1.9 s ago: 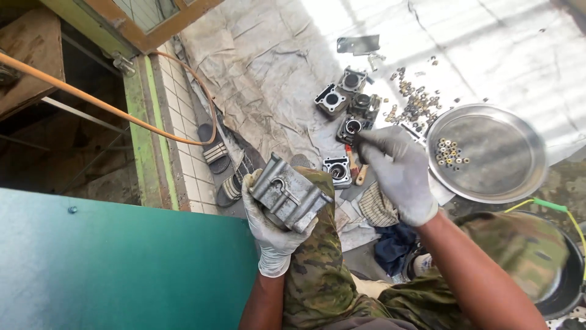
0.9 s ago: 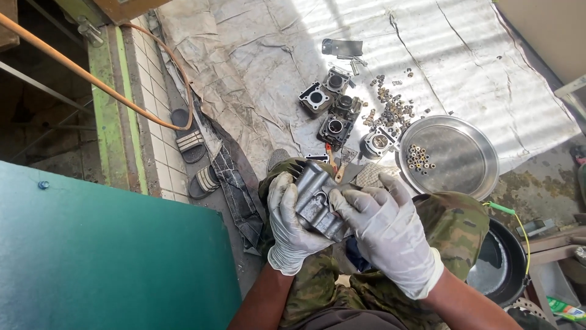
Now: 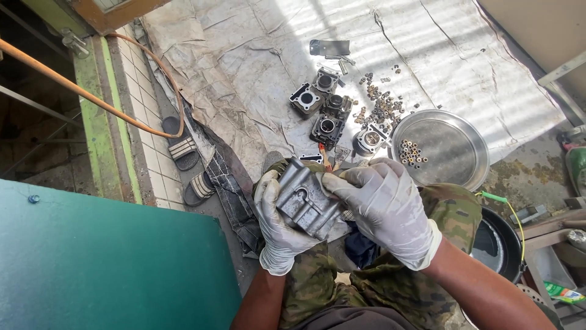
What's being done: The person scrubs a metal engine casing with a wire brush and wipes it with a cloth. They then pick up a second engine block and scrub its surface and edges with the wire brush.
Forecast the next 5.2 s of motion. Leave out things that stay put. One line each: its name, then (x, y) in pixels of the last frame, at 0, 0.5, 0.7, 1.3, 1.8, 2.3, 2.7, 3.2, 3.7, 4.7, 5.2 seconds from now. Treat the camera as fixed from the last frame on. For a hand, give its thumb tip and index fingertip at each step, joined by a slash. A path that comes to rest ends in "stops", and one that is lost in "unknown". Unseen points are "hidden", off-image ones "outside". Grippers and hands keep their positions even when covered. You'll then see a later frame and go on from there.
grey metal engine cylinder block: (307, 200) (302, 200) (303, 199) (300, 201) hidden hidden hidden hidden hidden (296, 196) (317, 193)
small piece of grey sandpaper: (328, 188) hidden hidden hidden hidden (316, 203) (318, 185) (317, 206) (321, 214) (322, 203) (339, 194)
left hand: (344, 228)/(275, 183) (336, 217)/(276, 182) (336, 210)/(276, 179) (331, 221)/(264, 178) unknown
right hand: (346, 190)/(325, 177) (321, 192)/(304, 177) (323, 183)/(317, 182) (314, 179)/(303, 175) (317, 184)/(313, 182) (330, 188)/(312, 184) (333, 185)/(319, 182) (332, 191)/(316, 192) (340, 202)/(329, 198) (335, 223)/(320, 206) (344, 238)/(322, 218)

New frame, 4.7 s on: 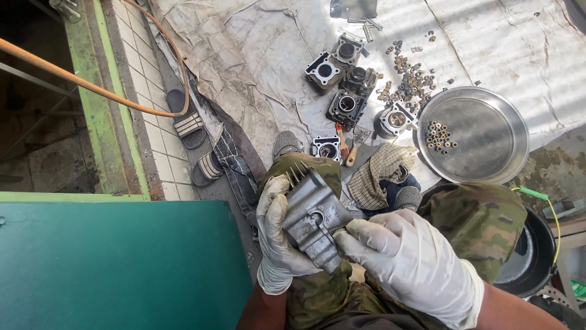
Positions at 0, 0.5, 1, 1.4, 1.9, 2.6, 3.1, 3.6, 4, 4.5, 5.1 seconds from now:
grey metal engine cylinder block: (317, 220) (343, 217) (353, 216) (346, 219) (314, 221) (318, 224) (322, 224) (316, 223) (314, 223) (315, 217) (308, 214)
small piece of grey sandpaper: (346, 223) (367, 210) (374, 208) (386, 226) (343, 232) (353, 225) (362, 218) (337, 203) (326, 193) (387, 207) (342, 211)
left hand: (335, 229)/(278, 204) (355, 249)/(308, 217) (380, 253)/(328, 214) (374, 240)/(302, 213) (345, 254)/(255, 198) (349, 238)/(284, 195) (343, 237)/(284, 202) (346, 235)/(281, 203) (336, 234)/(279, 202) (336, 228)/(268, 200) (336, 220)/(264, 202)
right hand: (360, 247)/(344, 227) (369, 261)/(345, 240) (388, 241)/(361, 233) (378, 229)/(373, 237) (344, 239)/(330, 216) (380, 250)/(355, 218) (363, 232)/(343, 200) (345, 243)/(340, 200) (331, 245)/(331, 193) (398, 222)/(399, 207) (362, 242)/(335, 216)

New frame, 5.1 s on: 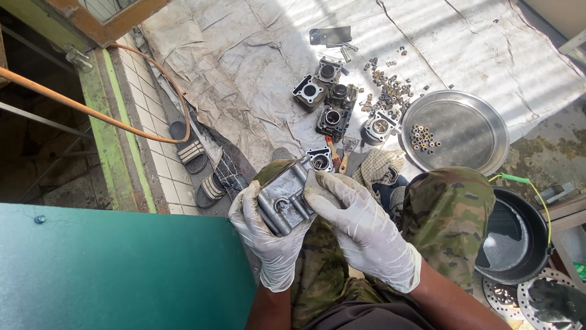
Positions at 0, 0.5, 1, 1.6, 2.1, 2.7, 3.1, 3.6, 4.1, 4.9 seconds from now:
grey metal engine cylinder block: (288, 196) (291, 199) (291, 198) (292, 199) (295, 200) (303, 202) (297, 201) (294, 204) (290, 202) (295, 203)
small piece of grey sandpaper: (313, 186) (330, 187) (321, 188) (318, 177) (302, 174) (310, 148) (318, 183) (305, 163) (314, 194) (311, 198)
left hand: (314, 200)/(251, 188) (320, 203)/(251, 190) (317, 200)/(252, 188) (318, 201)/(254, 189) (316, 200)/(262, 185) (328, 205)/(277, 187) (319, 206)/(264, 188) (318, 209)/(261, 189) (316, 210)/(257, 187) (314, 205)/(261, 188)
right hand: (333, 211)/(308, 190) (344, 200)/(344, 186) (329, 214)/(323, 192) (325, 207)/(316, 180) (316, 209)/(304, 181) (321, 183)/(311, 149) (328, 211)/(321, 172) (320, 199)/(308, 167) (328, 220)/(315, 187) (325, 225)/(315, 193)

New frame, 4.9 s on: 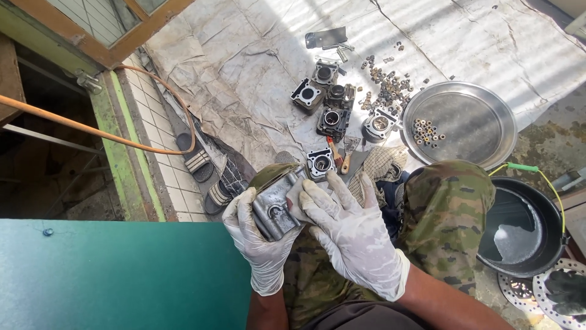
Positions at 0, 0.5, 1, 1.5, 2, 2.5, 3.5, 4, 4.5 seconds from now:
grey metal engine cylinder block: (280, 204) (281, 205) (271, 202) (281, 199) (282, 195) (280, 195) (281, 181) stops
small piece of grey sandpaper: (297, 198) (289, 162) (291, 185) (304, 183) (312, 180) (295, 192) (291, 199) (289, 196) (299, 198)
left hand: (299, 204)/(246, 191) (307, 207)/(249, 192) (296, 200)/(237, 189) (308, 203)/(247, 188) (307, 201)/(244, 183) (295, 196)/(242, 183) (281, 190)/(246, 174) (277, 186)/(247, 176) (282, 187)/(247, 176)
right hand: (312, 223)/(299, 193) (306, 196)/(293, 166) (308, 215)/(291, 185) (316, 206)/(304, 174) (336, 215)/(324, 179) (307, 221)/(292, 194) (298, 219)/(283, 195) (299, 216)/(286, 189) (304, 220)/(291, 195)

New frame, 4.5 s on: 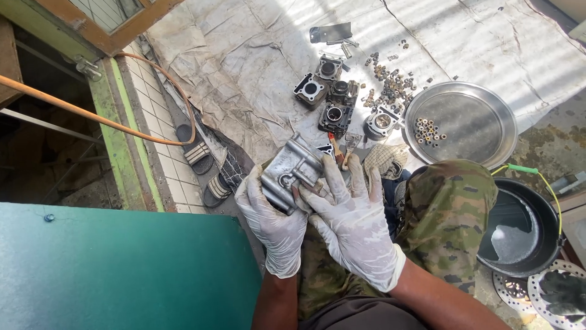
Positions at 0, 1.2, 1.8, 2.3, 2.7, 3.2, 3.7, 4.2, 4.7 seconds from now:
small piece of grey sandpaper: (306, 192) (314, 194) (311, 191) (313, 193) (308, 190) (318, 206) (304, 195) (317, 212) (374, 187)
left hand: (289, 181)/(255, 168) (293, 181)/(255, 172) (294, 184)/(257, 174) (300, 183)/(261, 173) (298, 183)/(260, 173) (289, 191)/(260, 174) (297, 188)/(260, 174) (313, 191)/(249, 170) (317, 196)/(261, 170)
right hand: (310, 214)/(298, 188) (315, 218)/(304, 188) (317, 222)/(304, 190) (319, 222)/(308, 187) (317, 217)/(306, 185) (317, 225)/(296, 198) (314, 221)/(301, 191) (345, 229)/(320, 216) (378, 179)/(371, 171)

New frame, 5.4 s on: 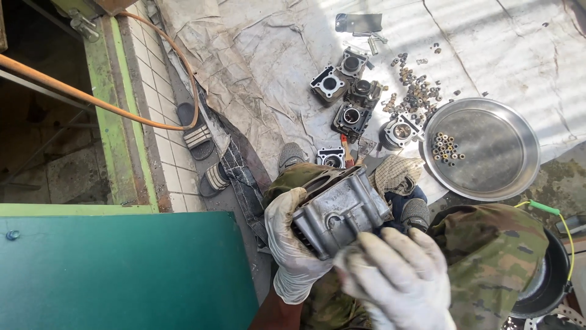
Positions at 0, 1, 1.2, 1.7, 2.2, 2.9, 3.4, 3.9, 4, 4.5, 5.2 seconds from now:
grey metal engine cylinder block: (340, 211) (329, 232) (324, 230) (331, 234) (329, 233) (332, 222) (330, 226) (330, 224) (324, 231) (327, 227) (320, 224)
small piece of grey sandpaper: (346, 273) (342, 217) (316, 231) (348, 214) (358, 196) (309, 240) (313, 226) (309, 236) (332, 205) (341, 203) (394, 173)
left hand: (325, 232)/(288, 197) (355, 251)/(299, 219) (344, 251)/(297, 221) (346, 255)/(304, 220) (334, 247)/(293, 216) (317, 245)/(291, 221) (347, 250)/(294, 221) (346, 251)/(293, 221) (346, 252)/(293, 222) (348, 247)/(293, 216) (336, 246)/(279, 215)
right hand: (350, 280)/(354, 250) (359, 229)/(350, 214) (343, 255)/(322, 227) (381, 230)/(351, 216) (369, 221)/(358, 200) (342, 254)/(321, 234) (343, 233)/(329, 209) (341, 251)/(331, 218) (336, 243)/(317, 215) (336, 254)/(323, 219) (418, 205)/(401, 176)

